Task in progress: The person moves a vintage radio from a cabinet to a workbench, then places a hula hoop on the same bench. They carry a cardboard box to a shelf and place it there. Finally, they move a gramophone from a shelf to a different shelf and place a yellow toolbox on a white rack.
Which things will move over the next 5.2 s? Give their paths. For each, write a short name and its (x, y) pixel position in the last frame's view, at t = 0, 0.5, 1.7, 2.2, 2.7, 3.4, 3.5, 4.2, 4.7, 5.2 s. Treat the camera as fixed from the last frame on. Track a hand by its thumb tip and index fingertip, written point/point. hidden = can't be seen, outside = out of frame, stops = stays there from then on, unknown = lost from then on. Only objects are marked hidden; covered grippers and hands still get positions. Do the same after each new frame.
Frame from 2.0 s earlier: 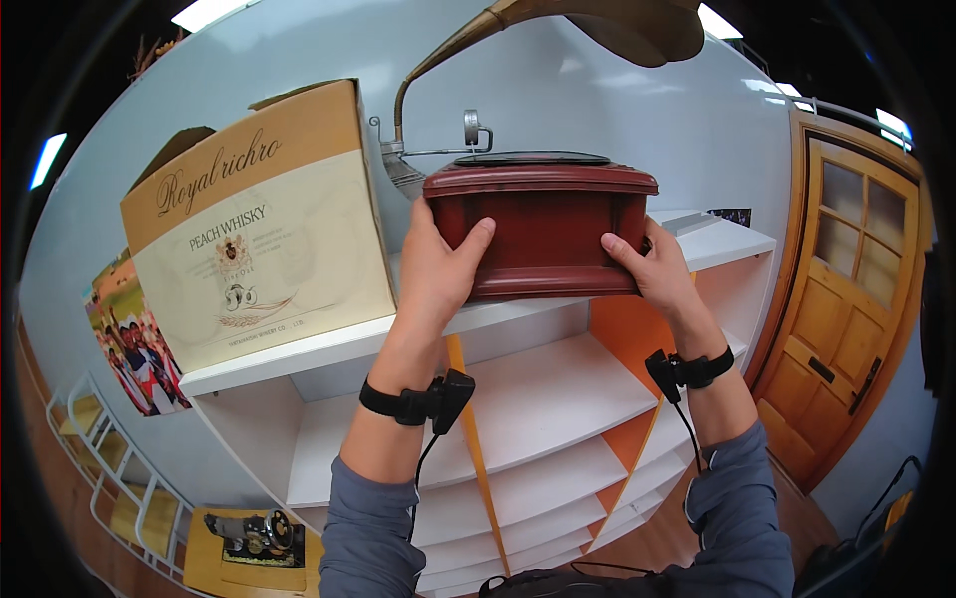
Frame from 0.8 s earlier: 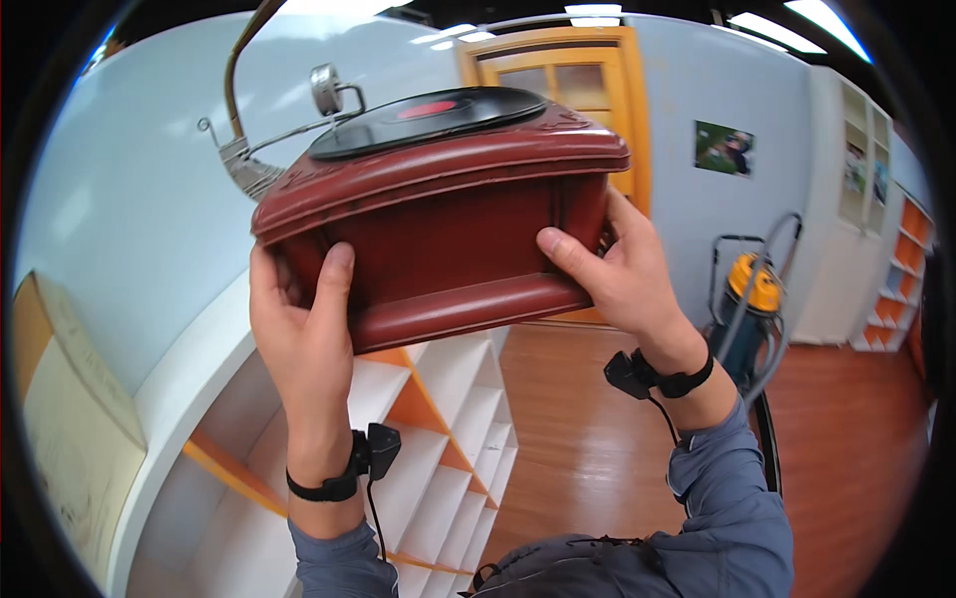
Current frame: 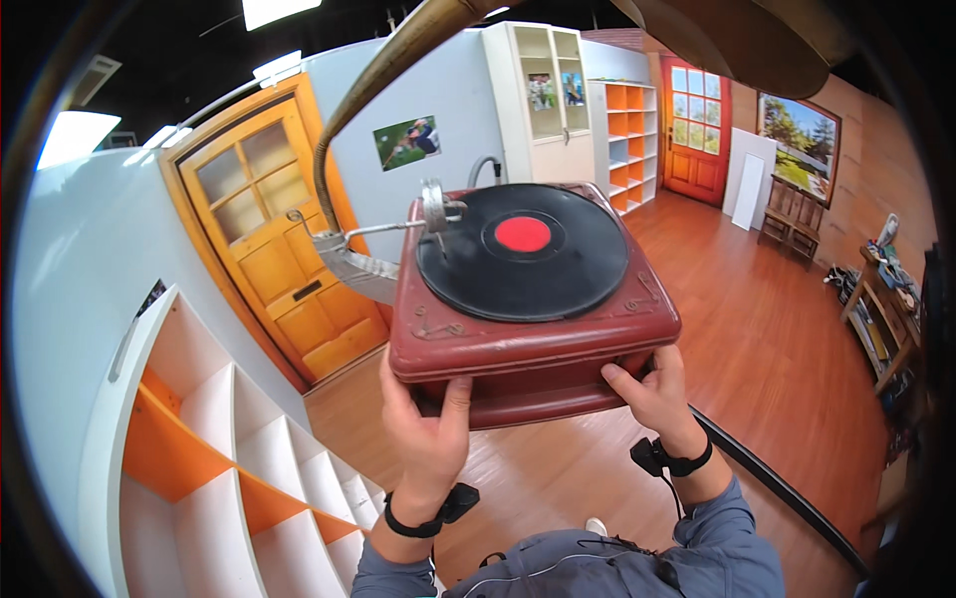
red gramophone with brass horn: (526, 292) (719, 298) (755, 233) (730, 205) (720, 167) (698, 127) (694, 123) (682, 115) (679, 109) (672, 106)
left hand: (466, 372)/(408, 331) (690, 360)/(655, 322) (731, 246)/(718, 226) (709, 212)/(700, 198) (703, 171)/(696, 162) (684, 128)/(679, 122) (680, 124)/(675, 117) (671, 116)/(665, 111) (670, 110)/(664, 106) (663, 107)/(658, 103)
right hand: (604, 367)/(618, 325) (751, 374)/(762, 341) (774, 289)/(786, 278) (748, 244)/(756, 237) (737, 196)/(741, 190) (715, 150)/(719, 143) (710, 146)/(715, 139) (695, 133)/(699, 128) (691, 123)/(695, 119) (682, 119)/(687, 116)

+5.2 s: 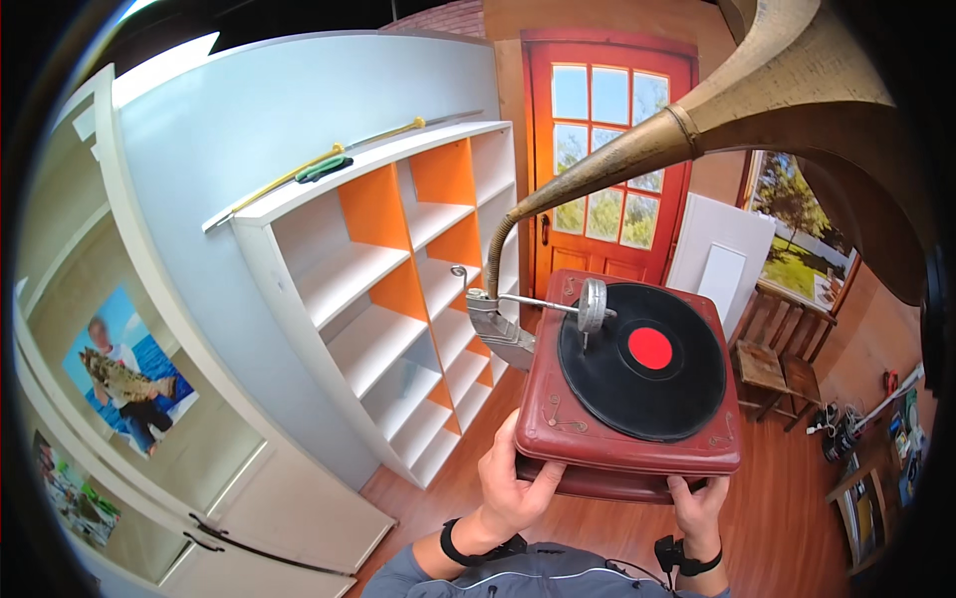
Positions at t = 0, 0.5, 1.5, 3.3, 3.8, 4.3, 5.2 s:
red gramophone with brass horn: (632, 381) (583, 278) (550, 169) (469, 111) (461, 115) (452, 120) (444, 127)
left hand: (565, 452)/(531, 406) (523, 301)/(498, 267) (517, 166)/(501, 151) (446, 107)/(435, 107) unknown
right hand: (671, 478)/(704, 439) (622, 347)/(650, 319) (581, 185)/(590, 174) (497, 108)/(500, 98) unknown

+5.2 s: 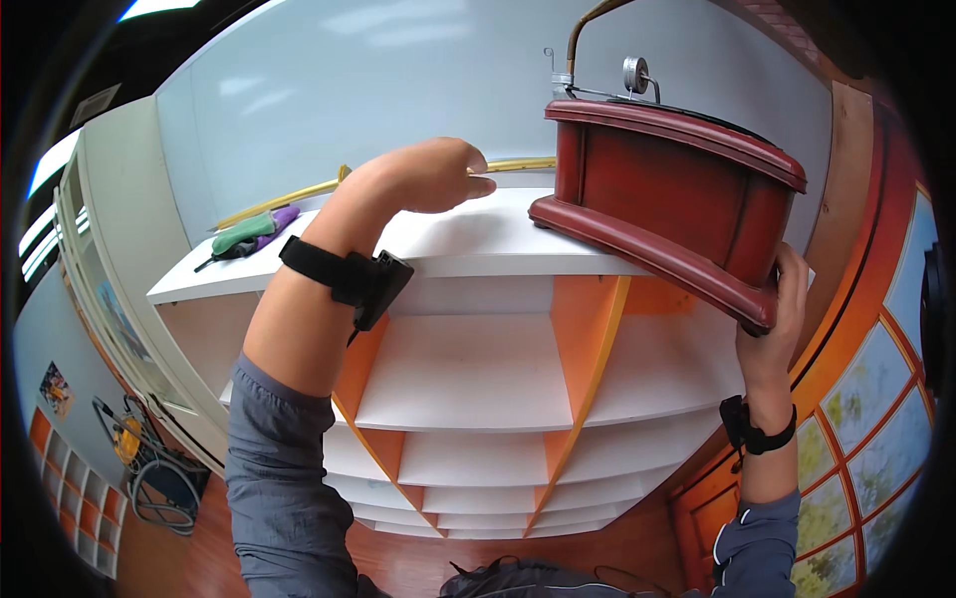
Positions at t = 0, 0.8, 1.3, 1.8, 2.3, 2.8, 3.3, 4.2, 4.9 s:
red gramophone with brass horn: (669, 202) (677, 199) (677, 194) (677, 188) (680, 198) (688, 196) stops
left hand: (496, 183)/(485, 169) (613, 216)/(575, 196) (606, 217)/(587, 201) (517, 142)/(497, 135) (607, 196)/(603, 170) (623, 271)/(607, 205) (498, 475)/(499, 462) (434, 584)/(428, 575) (605, 364)/(602, 299)
right hand: (741, 279)/(775, 240) (690, 276)/(725, 253) (651, 309)/(713, 249) (618, 288)/(680, 237) (621, 289)/(670, 239) (667, 346)/(699, 289) (652, 487)/(659, 474) outside (784, 313)/(801, 287)

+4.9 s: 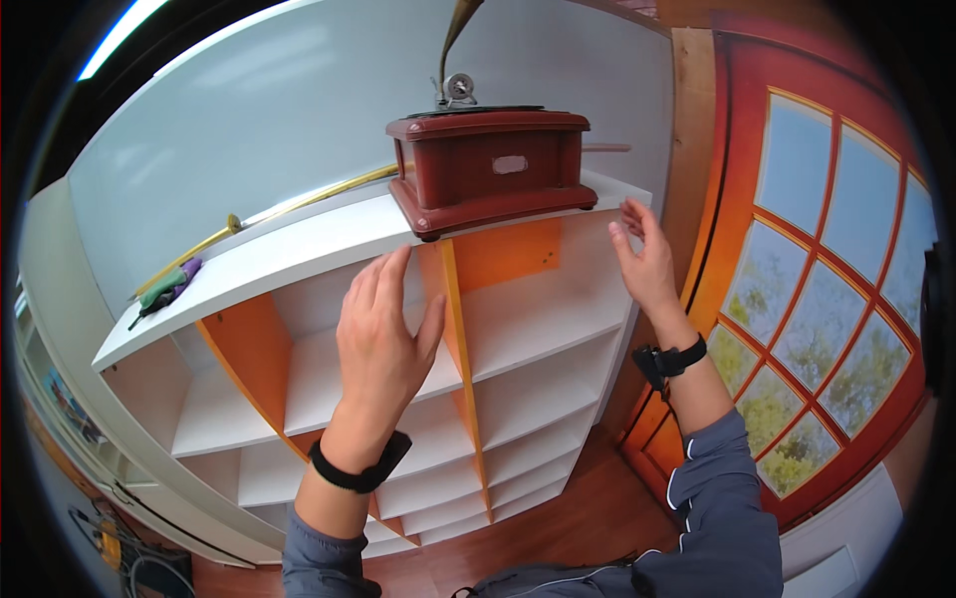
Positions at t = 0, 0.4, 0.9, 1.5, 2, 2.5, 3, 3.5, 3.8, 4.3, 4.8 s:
red gramophone with brass horn: (493, 164) (495, 160) (421, 173) (316, 203) (325, 201) (318, 188) stops
left hand: (430, 300)/(407, 251) (469, 232)/(428, 209) (380, 257)/(331, 225) (258, 293)/(224, 263) (248, 293)/(218, 268) (248, 349)/(212, 320) outside outside outside unknown
right hand: (609, 229)/(625, 205) (567, 207)/(586, 177) (493, 223)/(513, 184) (356, 257)/(392, 211) (363, 257)/(404, 208) (372, 274)/(394, 221) (546, 573)/(563, 567) (505, 567)/(511, 565) (455, 587)/(464, 585) outside outside

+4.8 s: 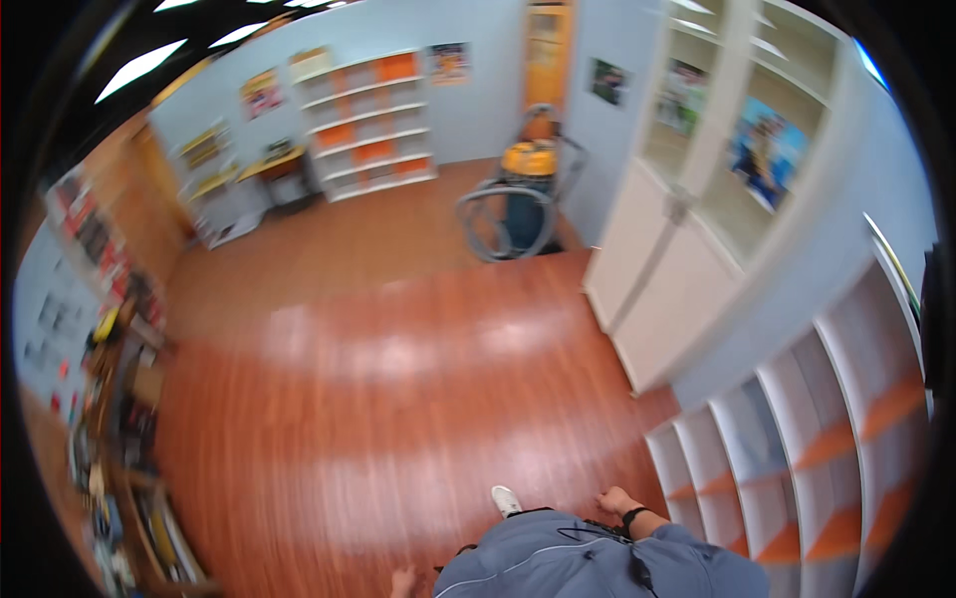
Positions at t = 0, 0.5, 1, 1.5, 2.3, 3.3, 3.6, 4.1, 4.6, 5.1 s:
left hand: (416, 561)/(421, 567) (424, 583)/(431, 587) (323, 557)/(331, 558) (292, 538)/(293, 546) (256, 375)/(252, 382) (207, 372)/(205, 377) (185, 401)/(185, 404) (169, 415)/(172, 417) (175, 402)/(178, 406) (162, 370)/(165, 372)
right hand: (594, 496)/(596, 505) (519, 417)/(522, 422) (394, 419)/(401, 424) (373, 419)/(384, 425) (328, 402)/(333, 409) (250, 390)/(251, 402) (257, 408)/(257, 416) (234, 312)/(236, 316) (224, 322)/(226, 326) (230, 307)/(230, 313)

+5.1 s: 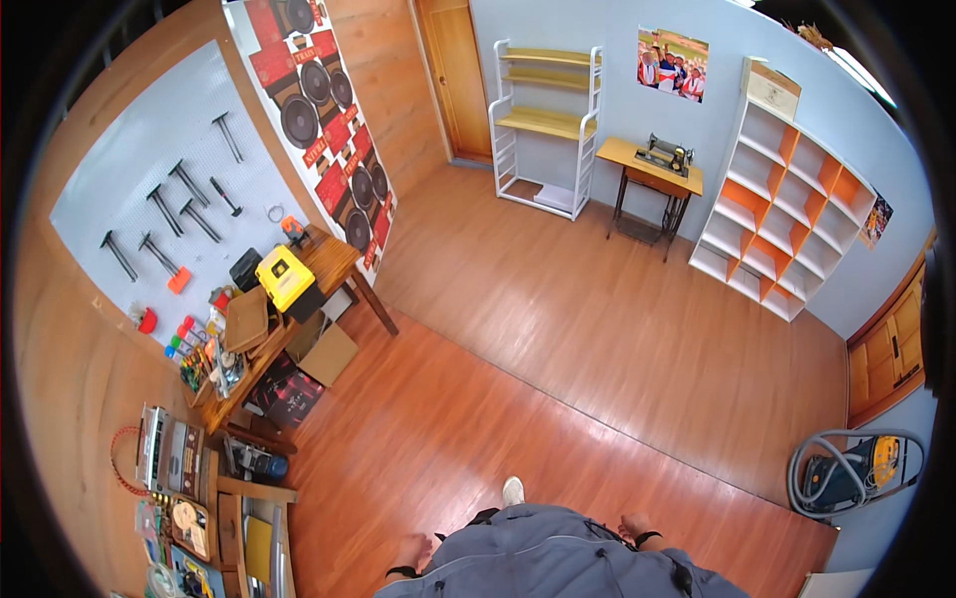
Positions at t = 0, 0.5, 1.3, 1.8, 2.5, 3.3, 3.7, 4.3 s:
left hand: (425, 537)/(429, 539) (417, 495)/(423, 499) (415, 429)/(421, 431) (403, 461)/(408, 466) (312, 331)/(317, 335) (292, 287)/(303, 303) (297, 290)/(307, 298) (294, 297)/(304, 309)
right hand: (623, 518)/(617, 526) (585, 448)/(585, 457) (527, 318)/(529, 322) (508, 336)/(513, 342) (411, 273)/(414, 279) (289, 250)/(293, 253) (277, 259)/(284, 262) (319, 241)/(325, 248)

